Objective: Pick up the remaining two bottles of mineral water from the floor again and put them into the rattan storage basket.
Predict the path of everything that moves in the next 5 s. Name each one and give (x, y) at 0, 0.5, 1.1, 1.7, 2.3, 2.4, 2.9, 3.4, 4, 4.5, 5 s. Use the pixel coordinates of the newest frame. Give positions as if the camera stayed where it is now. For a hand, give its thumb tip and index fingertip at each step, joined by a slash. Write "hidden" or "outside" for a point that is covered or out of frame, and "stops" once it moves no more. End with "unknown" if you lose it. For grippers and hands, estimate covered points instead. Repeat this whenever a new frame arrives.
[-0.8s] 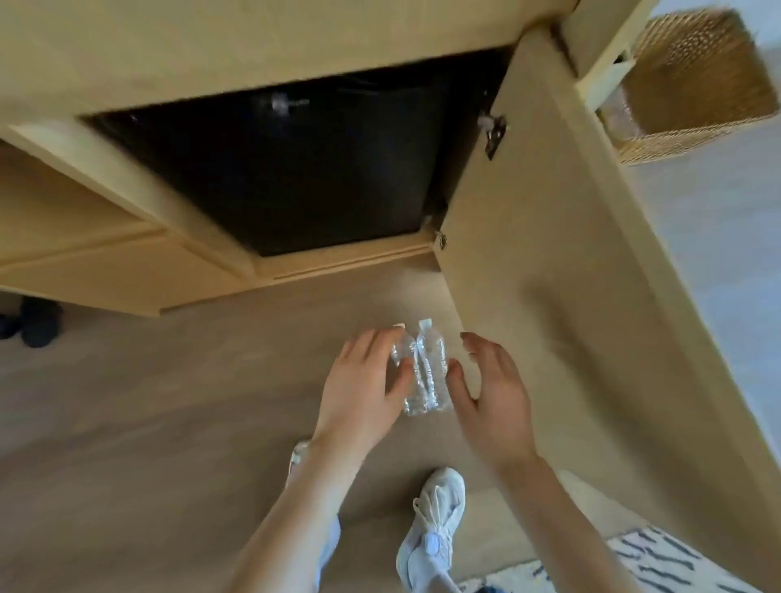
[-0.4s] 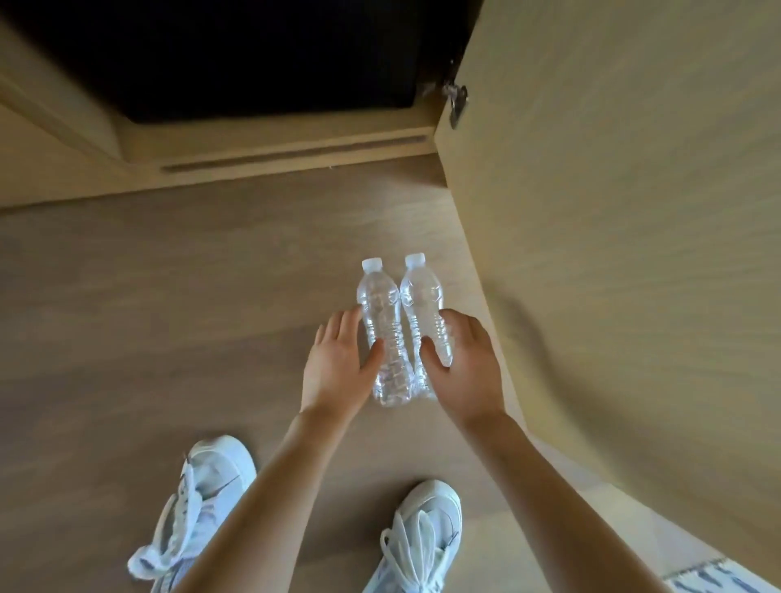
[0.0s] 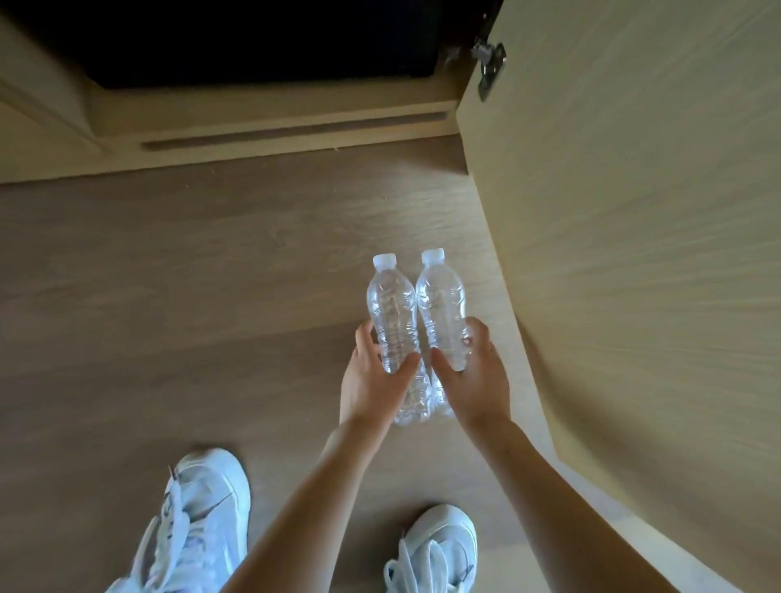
clear plastic water bottle: (444, 331) (552, 337) hidden hidden hidden hidden hidden hidden hidden hidden hidden
left hand: (417, 353)/(380, 323) (393, 415)/(303, 321) unknown
right hand: (430, 350)/(462, 322) (462, 385)/(531, 305) unknown

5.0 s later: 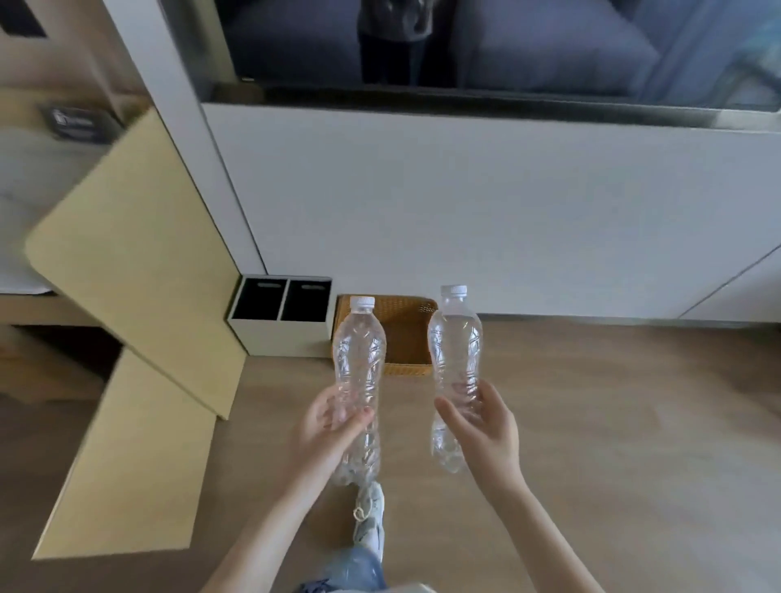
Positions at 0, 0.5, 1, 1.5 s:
clear plastic water bottle: (359, 389) (333, 276) (371, 287) (383, 328)
clear plastic water bottle: (454, 378) (400, 272) (403, 285) (403, 329)
left hand: (384, 411)/(353, 386) (342, 287)/(328, 276) (379, 289)/(369, 290) (389, 329)/(381, 329)
right hand: (436, 403)/(451, 388) (390, 287)/(397, 282) (396, 293)/(402, 293) (398, 329)/(411, 331)

